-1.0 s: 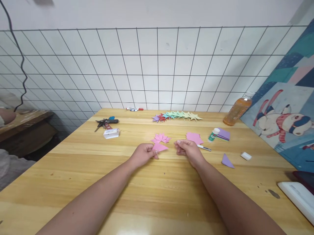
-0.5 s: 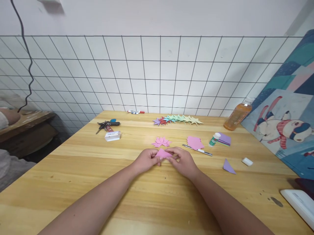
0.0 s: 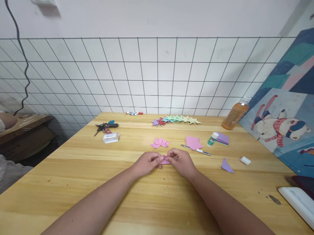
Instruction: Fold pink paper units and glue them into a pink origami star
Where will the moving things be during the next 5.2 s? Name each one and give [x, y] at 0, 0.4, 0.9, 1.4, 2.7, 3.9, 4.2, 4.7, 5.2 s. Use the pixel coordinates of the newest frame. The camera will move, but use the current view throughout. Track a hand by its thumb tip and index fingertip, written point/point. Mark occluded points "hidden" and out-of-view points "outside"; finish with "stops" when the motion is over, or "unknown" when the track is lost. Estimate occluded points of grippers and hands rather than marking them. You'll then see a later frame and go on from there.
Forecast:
folded pink origami paper: [165, 160] [163, 157] [162, 154] [164, 156] [166, 151] [167, 149] [166, 152] stops
left hand: [163, 157]/[162, 167] [163, 155]/[164, 161] [163, 157]/[165, 152] [163, 158]/[164, 154] [166, 161]/[163, 165] [164, 166]/[163, 163] [167, 160]/[165, 163] [166, 157]/[164, 163] [165, 156]/[164, 162]
right hand: [167, 158]/[167, 158] [170, 156]/[165, 155] [170, 160]/[162, 158] [166, 164]/[160, 159] [168, 153]/[170, 155] [170, 152]/[172, 154] [168, 154]/[169, 157] [167, 154]/[168, 155] [164, 158]/[164, 153]

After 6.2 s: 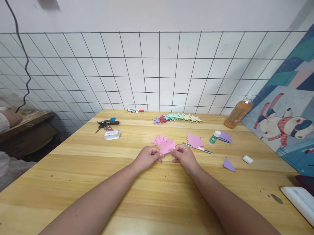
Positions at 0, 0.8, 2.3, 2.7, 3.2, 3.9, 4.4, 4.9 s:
folded pink origami paper: [167, 147] [173, 143] [168, 153] [168, 157] [167, 157] [169, 160] stops
left hand: [163, 154]/[161, 161] [164, 156]/[164, 154] [165, 154]/[166, 157] [164, 154]/[166, 158] [162, 153]/[165, 159] [164, 155]/[162, 162] [164, 157]/[165, 160] [163, 158]/[163, 162]
right hand: [169, 150]/[175, 154] [176, 146]/[181, 151] [167, 154]/[168, 151] [170, 154]/[164, 153] [168, 155]/[164, 154] [168, 151]/[166, 154] [168, 154]/[168, 157] [168, 154]/[168, 154]

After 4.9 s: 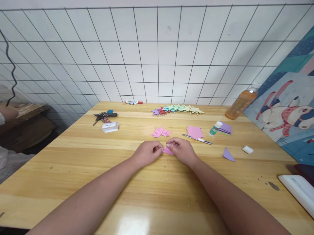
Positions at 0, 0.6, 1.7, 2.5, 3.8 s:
folded pink origami paper: [168, 151] [169, 147] [171, 148] [167, 150] [167, 144]
right hand: [168, 145]/[167, 145] [171, 143]/[170, 144] [166, 148]/[166, 146] [170, 145]/[170, 147] [168, 144]/[169, 139]

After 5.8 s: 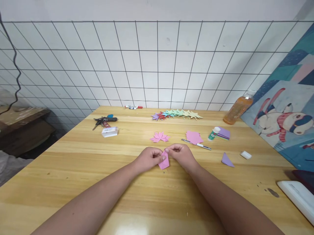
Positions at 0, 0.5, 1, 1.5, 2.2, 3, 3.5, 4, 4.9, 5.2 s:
folded pink origami paper: [164, 161] [163, 161] [162, 163] [160, 157] [158, 154] [164, 160] [154, 145] [163, 157] [161, 153] [161, 151]
left hand: [167, 158]/[161, 164] [166, 158]/[160, 164] [168, 156]/[161, 164] [163, 147]/[164, 151] [160, 143]/[162, 146] [166, 150]/[164, 151] [150, 137]/[151, 139] [164, 149]/[163, 148] [163, 150]/[162, 152] [163, 150]/[162, 153]
right hand: [166, 151]/[165, 152] [166, 150]/[164, 148] [165, 151]/[166, 153] [164, 151]/[163, 156] [164, 153]/[167, 159] [165, 153]/[165, 156] [166, 151]/[169, 155] [163, 152]/[164, 154] stops

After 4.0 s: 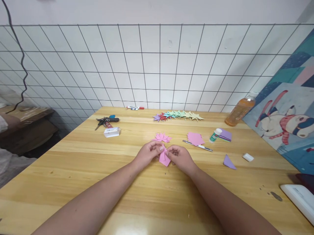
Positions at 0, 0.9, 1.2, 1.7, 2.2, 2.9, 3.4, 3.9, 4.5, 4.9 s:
folded pink origami paper: [164, 157] [163, 154] [163, 152] [166, 146] [166, 147] [165, 149] [164, 148] [166, 146] [164, 148] [166, 151]
left hand: [166, 149]/[164, 149] [164, 151]/[164, 153] [165, 151]/[164, 154] [167, 154]/[166, 156] [165, 152]/[165, 157] [164, 153]/[164, 156] [164, 152]/[163, 156] [163, 150]/[161, 156] [164, 154]/[162, 158] [164, 155]/[162, 159]
right hand: [165, 153]/[166, 155] [169, 157]/[163, 155] [167, 156]/[164, 155] [169, 151]/[169, 152] [168, 150]/[170, 141] [165, 155]/[167, 154] [167, 152]/[169, 155] [169, 149]/[171, 154] [168, 151]/[169, 155] [170, 146]/[168, 150]

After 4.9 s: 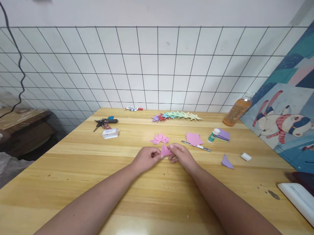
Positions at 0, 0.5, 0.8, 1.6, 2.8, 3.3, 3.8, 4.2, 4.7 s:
left hand: [163, 156]/[160, 159] [162, 154]/[161, 157] [163, 154]/[164, 155] [163, 151]/[163, 155] [160, 157]/[162, 152] [158, 156]/[162, 152] [163, 153]/[164, 151] [165, 156]/[167, 152] [165, 155]/[165, 160]
right hand: [169, 146]/[167, 150] [169, 146]/[169, 149] [166, 152]/[167, 150] [168, 158]/[164, 140] [165, 157]/[160, 143] [167, 155]/[162, 143] [169, 157]/[165, 138] [168, 154]/[168, 138] [168, 154]/[167, 140]

